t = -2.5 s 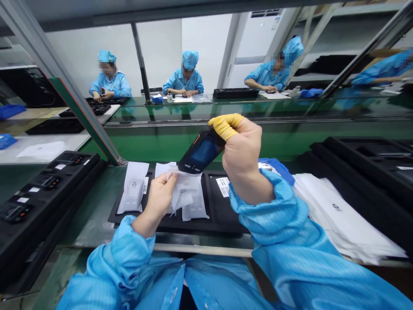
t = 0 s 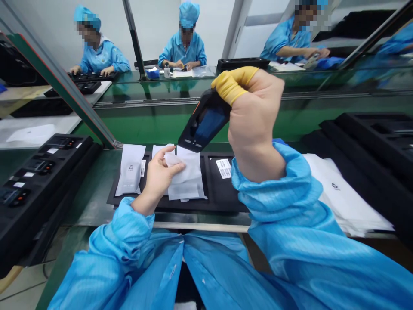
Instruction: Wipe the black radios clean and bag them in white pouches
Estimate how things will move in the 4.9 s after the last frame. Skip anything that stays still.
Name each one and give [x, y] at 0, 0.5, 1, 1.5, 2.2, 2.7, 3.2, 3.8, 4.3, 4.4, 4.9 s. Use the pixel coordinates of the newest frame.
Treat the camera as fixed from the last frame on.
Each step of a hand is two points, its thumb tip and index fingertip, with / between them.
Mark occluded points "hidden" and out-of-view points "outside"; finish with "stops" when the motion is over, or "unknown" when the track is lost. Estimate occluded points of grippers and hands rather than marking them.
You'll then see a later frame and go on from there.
black radio: [205, 121] [197, 136] [193, 134] [194, 135] [199, 131] [198, 140] [178, 134] [186, 137] [220, 129] [238, 127] hidden
white pouch: [185, 175] [180, 178] [182, 176] [186, 177] [192, 180] [191, 178] [188, 170] [193, 165] [218, 154] [231, 155] [248, 145]
left hand: [186, 163]/[174, 146] [185, 162]/[172, 147] [187, 161]/[184, 165] [188, 164]/[186, 160] [191, 159]/[187, 154] [194, 161]/[192, 157] [180, 154]/[171, 129] [184, 154]/[163, 126] [223, 141]/[186, 105] [237, 151]/[209, 120] [242, 122]/[233, 125]
right hand: [214, 72]/[215, 85] [202, 94]/[202, 108] [196, 89]/[198, 103] [194, 93]/[196, 103] [196, 81]/[200, 100] [185, 99]/[193, 112] [192, 154]/[198, 155] [197, 150]/[199, 151] [232, 137]/[223, 126] [252, 134]/[238, 126] [282, 122]/[255, 114]

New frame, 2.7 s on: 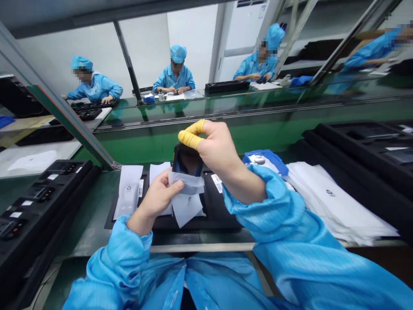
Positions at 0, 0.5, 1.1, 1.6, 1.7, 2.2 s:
black radio: [188, 162] [171, 157] [178, 159] [206, 151] [222, 148] hidden
white pouch: [186, 197] [182, 189] [186, 184] [207, 173] [219, 173] [233, 163]
left hand: [186, 181]/[185, 176] [173, 176]/[165, 152] [177, 175]/[158, 149] [208, 163]/[176, 132] [222, 171]/[198, 143] [224, 145]/[219, 145]
right hand: [174, 130]/[182, 139] [185, 174]/[191, 174] [188, 171]/[191, 171] [216, 158]/[210, 148] [233, 155]/[223, 146] [256, 144]/[235, 136]

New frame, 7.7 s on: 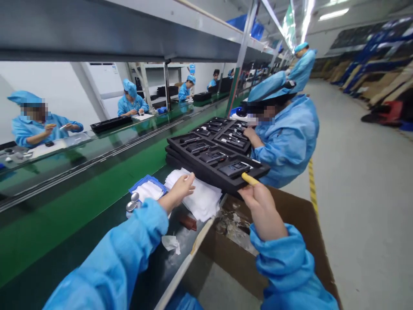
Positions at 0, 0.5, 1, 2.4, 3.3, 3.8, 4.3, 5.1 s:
black foam tray: [216, 159] [211, 170] outside outside outside stops
black radio: [236, 169] [236, 169] [236, 169] [236, 169] [108, 300] [98, 306] [86, 305] [95, 300]
black radio: [213, 157] [213, 157] [213, 157] [213, 157] outside outside outside outside
left hand: [196, 173]/[193, 176] [197, 171]/[191, 166] outside outside outside/[63, 308] outside/[59, 309] outside outside

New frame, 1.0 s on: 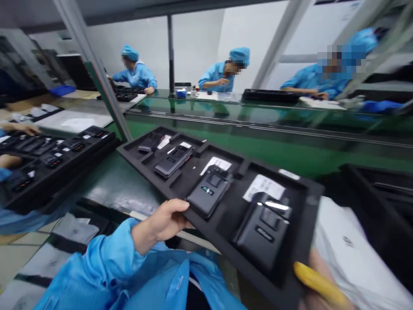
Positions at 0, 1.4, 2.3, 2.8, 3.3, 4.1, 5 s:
black foam tray: [216, 194] [169, 187] [166, 185] stops
black radio: [263, 228] [263, 228] [197, 186] [197, 186] [196, 186] [201, 190] [212, 192]
black radio: [210, 189] [210, 189] [185, 184] [184, 183] [183, 178] [179, 184] [181, 174]
left hand: [190, 204]/[196, 203] [164, 203]/[166, 203] [189, 205]/[186, 181] [182, 201]/[185, 180] [182, 192]/[181, 180] [180, 191]/[178, 176] [176, 183]/[180, 174]

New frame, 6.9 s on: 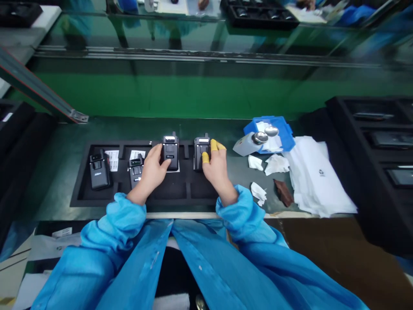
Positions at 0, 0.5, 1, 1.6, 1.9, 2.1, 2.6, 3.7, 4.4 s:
black radio: [136, 171] [136, 171] [127, 174] [121, 178] [129, 174] [140, 182] [136, 181] [146, 178] [140, 155]
black radio: [99, 170] [98, 168] [99, 167] [70, 181] [85, 181] [94, 187] [89, 185] [85, 198] [88, 160]
right hand: [206, 153]/[211, 140] [140, 194]/[150, 174] [132, 194]/[135, 173] [123, 190]/[129, 176] [129, 187]/[133, 173] [134, 192]/[138, 178] [141, 185]/[141, 174] [152, 177]/[145, 175] [132, 157]/[141, 141]

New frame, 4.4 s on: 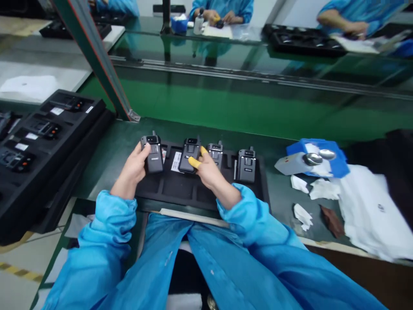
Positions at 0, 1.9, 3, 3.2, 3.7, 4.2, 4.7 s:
black radio: [246, 165] [246, 165] [264, 170] [253, 188] [254, 198] stops
black radio: [190, 156] [207, 157] stops
black radio: [153, 153] [186, 150] stops
white cleaning wipe: [303, 216] [362, 202] [330, 155] [318, 171] [290, 187] [289, 185] [301, 185]
left hand: [154, 141]/[154, 143] [206, 171]/[223, 153] [275, 182]/[279, 146] [269, 197]/[280, 172] [271, 203]/[285, 185] [271, 202]/[284, 184] [270, 200]/[283, 182]
right hand: [185, 157]/[190, 144] [367, 203]/[344, 196] [334, 165]/[318, 158] [326, 181]/[311, 171] [308, 199]/[284, 193] [307, 196]/[284, 193] [312, 196]/[291, 186]

